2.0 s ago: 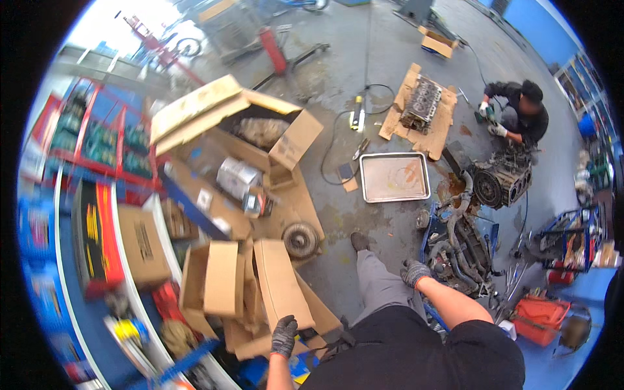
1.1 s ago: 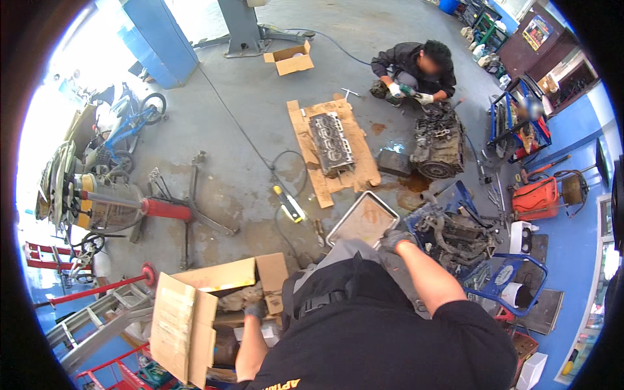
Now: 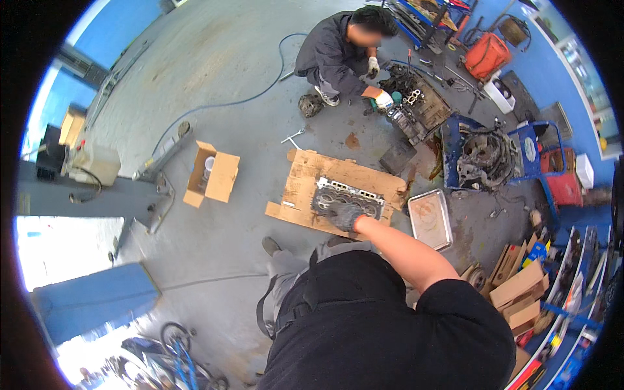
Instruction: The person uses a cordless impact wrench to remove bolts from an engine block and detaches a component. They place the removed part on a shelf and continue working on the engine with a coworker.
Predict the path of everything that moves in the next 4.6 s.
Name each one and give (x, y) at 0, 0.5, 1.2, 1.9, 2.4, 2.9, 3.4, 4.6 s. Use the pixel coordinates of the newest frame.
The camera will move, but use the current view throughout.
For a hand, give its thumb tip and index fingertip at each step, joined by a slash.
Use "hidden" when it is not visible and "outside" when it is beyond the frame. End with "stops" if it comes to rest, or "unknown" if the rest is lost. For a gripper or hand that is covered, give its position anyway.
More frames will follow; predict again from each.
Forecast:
left hand: (269, 328)/(272, 325) (168, 229)/(169, 230) (202, 151)/(205, 149) (260, 73)/(264, 74) (271, 66)/(272, 69) (253, 68)/(252, 70) (268, 66)/(270, 67) (272, 71)/(276, 72)
right hand: (329, 219)/(329, 211) (346, 271)/(348, 268) (311, 218)/(315, 224) (296, 215)/(302, 218) (247, 191)/(254, 200) (292, 163)/(295, 168) (270, 198)/(274, 200) (266, 221)/(274, 224)

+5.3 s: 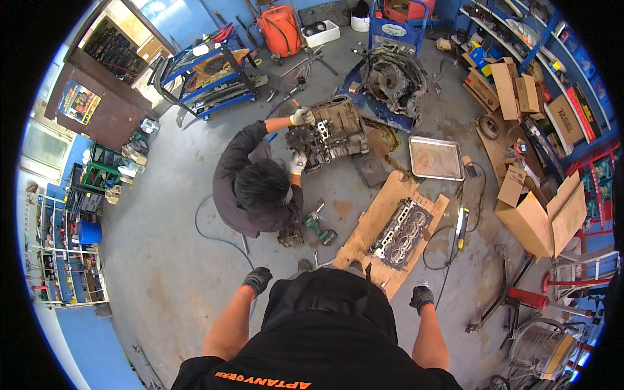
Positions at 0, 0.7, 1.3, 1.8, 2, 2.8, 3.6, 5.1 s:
left hand: (267, 279)/(269, 276) (250, 287)/(252, 285) (244, 289)/(247, 285) (247, 281)/(247, 280) (252, 282)/(252, 279) (263, 289)/(261, 283) (290, 270)/(288, 269) (444, 268)/(438, 269)
right hand: (408, 295)/(410, 293) (390, 300)/(390, 299) (377, 305)/(378, 303) (378, 309)/(380, 309) (381, 306)/(381, 307) (389, 305)/(390, 304) (391, 339)/(393, 339) (508, 317)/(513, 314)

